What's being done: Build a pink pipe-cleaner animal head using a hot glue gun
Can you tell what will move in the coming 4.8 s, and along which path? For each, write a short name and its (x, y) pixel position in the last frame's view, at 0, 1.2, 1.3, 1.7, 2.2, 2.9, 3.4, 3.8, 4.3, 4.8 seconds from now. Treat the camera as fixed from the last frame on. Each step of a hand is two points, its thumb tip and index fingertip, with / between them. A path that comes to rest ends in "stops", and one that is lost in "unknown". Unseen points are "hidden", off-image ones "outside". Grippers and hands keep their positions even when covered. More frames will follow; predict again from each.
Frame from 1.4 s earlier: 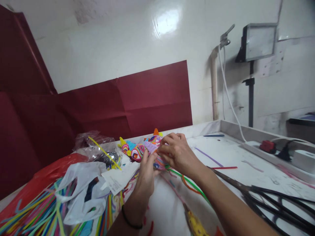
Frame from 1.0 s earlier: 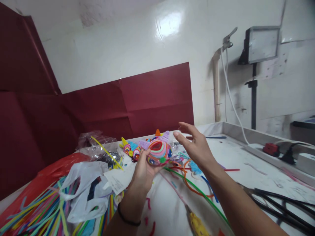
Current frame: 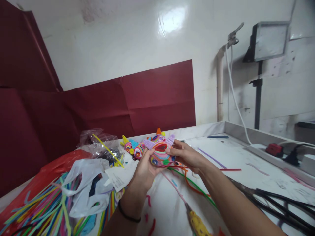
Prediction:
left hand: (155, 149)/(156, 143) (162, 153)/(158, 145) (162, 153)/(159, 144) (162, 153)/(159, 144) (163, 154)/(160, 145) (164, 157)/(163, 148) stops
right hand: (165, 151)/(164, 145) (167, 152)/(165, 146) (168, 152)/(166, 145) (169, 153)/(166, 146) (169, 154)/(167, 147) stops

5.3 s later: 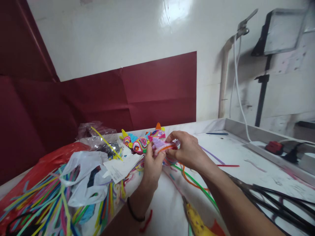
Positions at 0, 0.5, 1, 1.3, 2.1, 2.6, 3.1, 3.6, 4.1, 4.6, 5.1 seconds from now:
pink pipe-cleaner animal head: (164, 148) (163, 148) (164, 147) (164, 147) (159, 144) (158, 145) (160, 146) (160, 146) (159, 146) (159, 147) (161, 145)
left hand: (164, 151)/(158, 141) (163, 150)/(155, 139) (164, 151)/(156, 139) (163, 151)/(156, 139) (152, 143)/(150, 141) (151, 142)/(151, 139) (153, 143)/(151, 138) (154, 143)/(152, 138) unknown
right hand: (170, 150)/(167, 142) (170, 150)/(167, 142) (171, 150)/(168, 141) (171, 150)/(167, 141) (176, 135)/(180, 136) (160, 151)/(161, 143) (164, 150)/(165, 146) (166, 150)/(166, 147) (165, 150)/(167, 148) (164, 149)/(168, 147) (164, 146)/(169, 146)

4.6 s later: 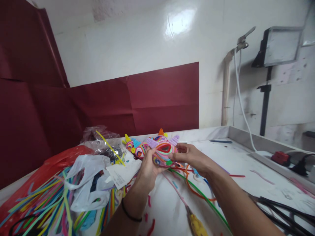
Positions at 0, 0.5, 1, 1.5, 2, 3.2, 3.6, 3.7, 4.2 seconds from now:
pink pipe-cleaner animal head: (163, 153) (165, 151) (163, 149) (163, 148) (163, 147) (165, 148) (165, 150) (165, 152) (161, 155)
left hand: (156, 147)/(159, 144) (164, 153)/(162, 145) (158, 148)/(159, 145) (152, 146)/(160, 144) (155, 148)/(161, 146) (169, 159)/(160, 148) (169, 163)/(156, 151) (168, 164)/(156, 152) (162, 165)/(154, 157)
right hand: (168, 155)/(172, 153) (168, 152)/(173, 153) (175, 144)/(172, 149) (174, 149)/(171, 149) (172, 149)/(171, 149) (175, 150)/(173, 149) (176, 155)/(173, 151) (175, 157)/(171, 153) (167, 155)/(165, 156)

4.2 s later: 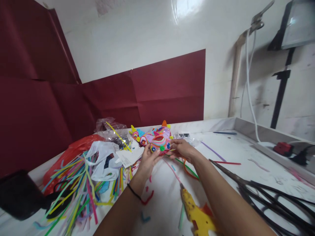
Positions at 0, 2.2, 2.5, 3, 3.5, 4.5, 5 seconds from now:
pink pipe-cleaner animal head: (160, 142) (162, 155) stops
yellow hot glue gun: (198, 215) (198, 215) (198, 215) (198, 216) (197, 214) (202, 195) (201, 201)
left hand: (160, 150)/(154, 144) (164, 160)/(159, 153) (164, 161)/(159, 153) (165, 161)/(158, 152) (164, 161)/(159, 153) (160, 158)/(157, 152) (158, 158)/(156, 152)
right hand: (166, 143)/(165, 143) (167, 154)/(169, 153) (172, 144)/(173, 143) (223, 233)/(207, 218) (219, 222)/(205, 215) (218, 200)/(216, 200) (221, 209)/(211, 204)

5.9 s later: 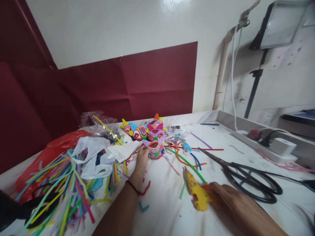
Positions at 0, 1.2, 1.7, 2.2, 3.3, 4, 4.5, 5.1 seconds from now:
pink pipe-cleaner animal head: (155, 149) hidden hidden (153, 155) (156, 154) (157, 159) stops
right hand: (213, 196)/(206, 193) (210, 198)/(198, 201) (213, 202)/(204, 208) (190, 180)/(187, 182) (160, 163)/(160, 152) (167, 163)/(164, 148) (164, 152)/(163, 152) (165, 151)/(163, 148)

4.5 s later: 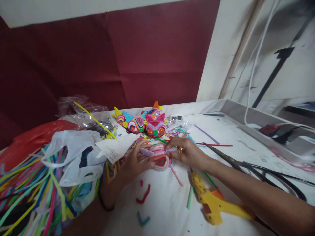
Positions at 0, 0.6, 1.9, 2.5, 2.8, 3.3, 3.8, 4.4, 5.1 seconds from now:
left hand: (153, 164)/(148, 143) (152, 162)/(146, 142) (147, 140)/(152, 142) (136, 172)/(139, 172) (130, 172)/(134, 175) (148, 179)/(147, 167) (158, 167)/(154, 155) (156, 165)/(151, 156) (155, 165)/(147, 148)
right hand: (168, 153)/(165, 152) (169, 151)/(166, 147) (253, 222)/(228, 214) outside outside outside outside (202, 154)/(203, 162) (163, 136)/(162, 132)

